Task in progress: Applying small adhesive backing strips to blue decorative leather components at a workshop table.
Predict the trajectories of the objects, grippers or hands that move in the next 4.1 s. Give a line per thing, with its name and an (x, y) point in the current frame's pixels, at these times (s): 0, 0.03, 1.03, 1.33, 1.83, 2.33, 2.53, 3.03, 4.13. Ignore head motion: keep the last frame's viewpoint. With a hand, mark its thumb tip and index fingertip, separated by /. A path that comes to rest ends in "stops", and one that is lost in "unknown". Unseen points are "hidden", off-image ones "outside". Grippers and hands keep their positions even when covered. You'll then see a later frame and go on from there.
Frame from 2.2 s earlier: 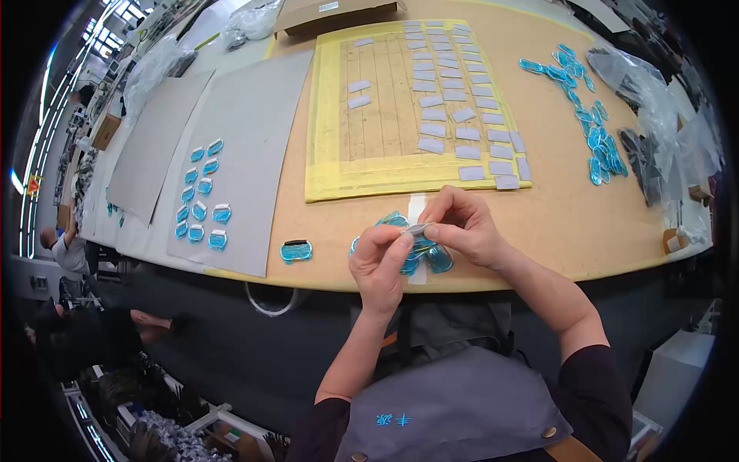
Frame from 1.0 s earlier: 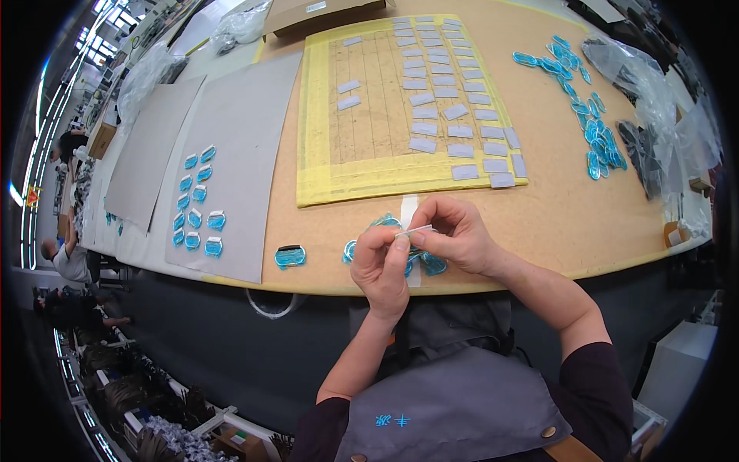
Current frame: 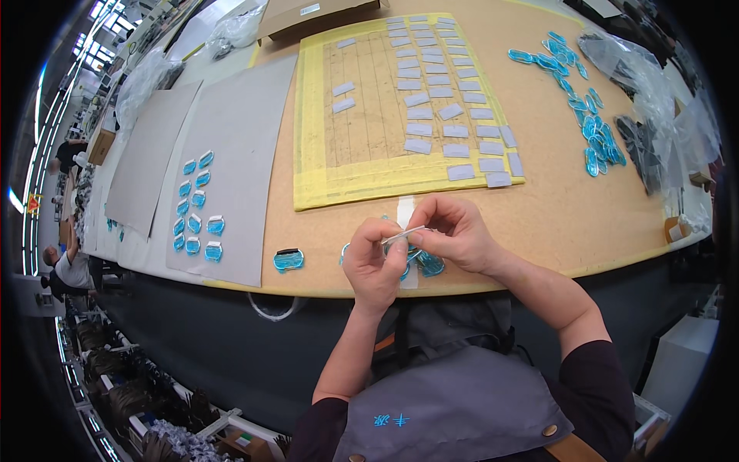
blue oval component with grey strip: (403, 236) (403, 235) (406, 236) (400, 236) (399, 236) (389, 234) (389, 233) (392, 237) (405, 268)
left hand: (398, 241)/(392, 233) (400, 241)/(396, 233) (404, 242)/(399, 236) (398, 241)/(393, 234) (403, 241)/(396, 234) (383, 238)/(378, 228) (382, 235)/(379, 227) (392, 235)/(397, 235) (405, 255)/(410, 261)
right hand: (414, 239)/(413, 228) (415, 239)/(414, 228) (415, 243)/(416, 233) (417, 240)/(418, 229) (421, 238)/(423, 229) (416, 241)/(421, 237) (417, 241)/(421, 240) (414, 248)/(428, 251) (417, 257)/(433, 262)

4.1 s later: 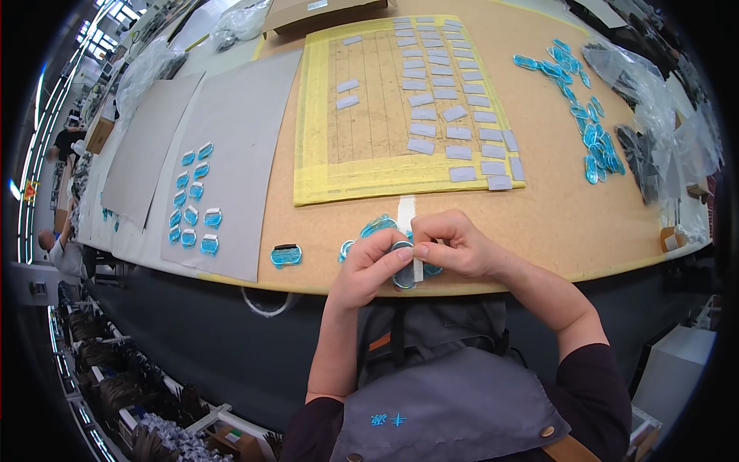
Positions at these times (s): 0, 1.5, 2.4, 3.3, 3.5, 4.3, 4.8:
blue oval component with grey strip: (405, 263) (431, 234) (438, 221) (432, 228) (426, 232) (423, 228) (409, 218)
left hand: (406, 249)/(411, 256) (432, 239)/(439, 236) (434, 236)/(439, 230) (436, 236)/(439, 234) (434, 237)/(438, 236) (428, 237)/(431, 232) (419, 225)/(421, 220)
right hand: (418, 252)/(433, 258) (445, 214)/(453, 223) (453, 194)/(451, 205) (446, 212)/(448, 223) (442, 217)/(450, 228) (439, 230)/(451, 235) (433, 227)/(448, 230)

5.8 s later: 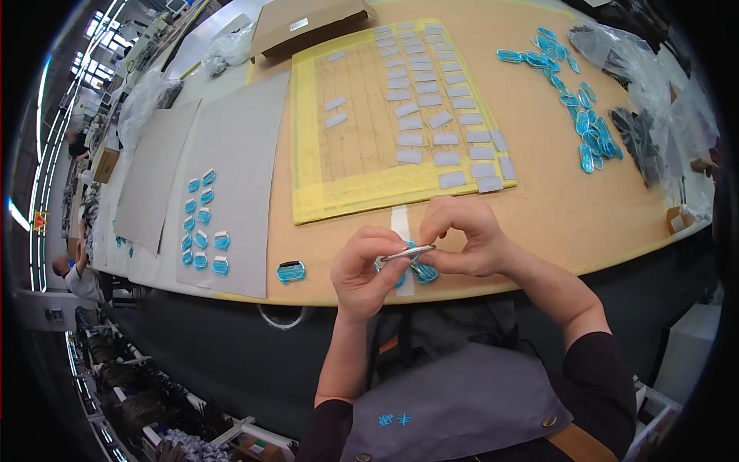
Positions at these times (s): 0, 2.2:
blue oval component with grey strip: (408, 253) (417, 241)
right hand: (424, 257)/(426, 245) (428, 236)/(434, 231)

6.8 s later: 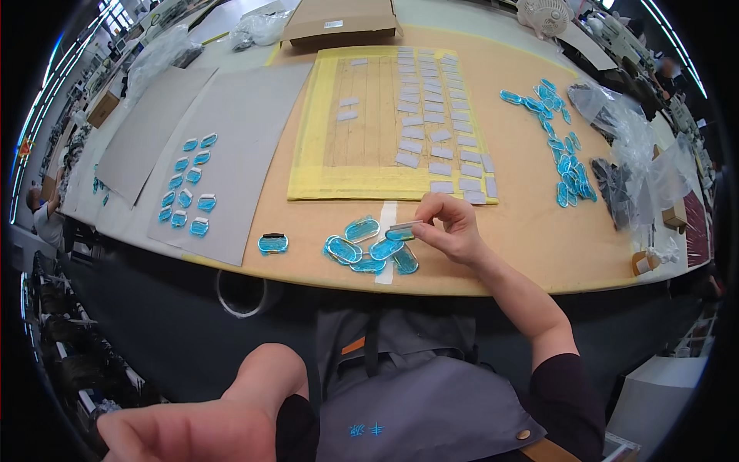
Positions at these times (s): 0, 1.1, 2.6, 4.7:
blue oval component with grey strip: (402, 231) (401, 227) (403, 217) (370, 172)

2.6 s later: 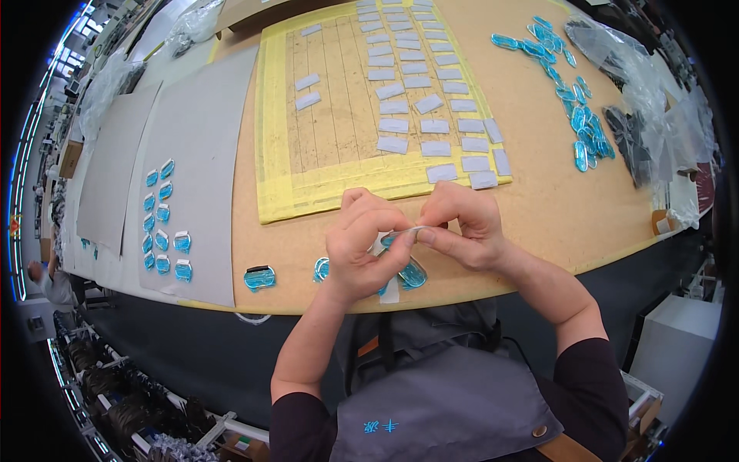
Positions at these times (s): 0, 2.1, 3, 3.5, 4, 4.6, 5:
blue oval component with grey strip: (401, 236) (322, 215) (243, 368) (277, 371) (301, 400) (325, 369) (323, 341)
left hand: (407, 232)/(404, 228) (331, 184)/(333, 172) (297, 287)/(242, 290) (319, 292)/(282, 260) (329, 318)/(302, 301) (348, 317)/(337, 306) (340, 297)/(333, 291)

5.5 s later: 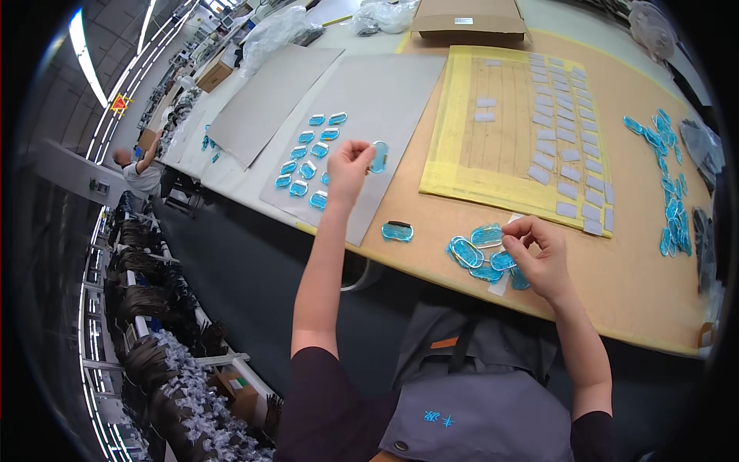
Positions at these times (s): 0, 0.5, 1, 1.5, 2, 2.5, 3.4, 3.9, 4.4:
blue oval component with grey strip: (378, 157) (339, 152) (342, 159) stops
blue oval component with black strip: (397, 231) (397, 231) (397, 231) (400, 238) (440, 254) (476, 283) (410, 225) stops
blue oval component: (503, 261) (503, 261) (503, 261) (503, 261) (503, 261) (503, 261) (503, 261) (514, 260) (537, 224)
left hand: (376, 150)/(372, 148) (333, 152)/(327, 149) (346, 159)/(340, 161) (390, 238)/(382, 230) (436, 259)/(440, 229) (481, 285)/(490, 250) (408, 222)/(404, 209) (488, 257)/(488, 246) (508, 235)/(513, 234)
right hand: (508, 241)/(508, 232) (506, 247)/(507, 239) (506, 244)/(506, 237) (508, 244)/(508, 237) (493, 258)/(493, 248) (485, 284)/(484, 271) (536, 224)/(536, 217) (515, 270)/(525, 255) (536, 245)/(539, 234)

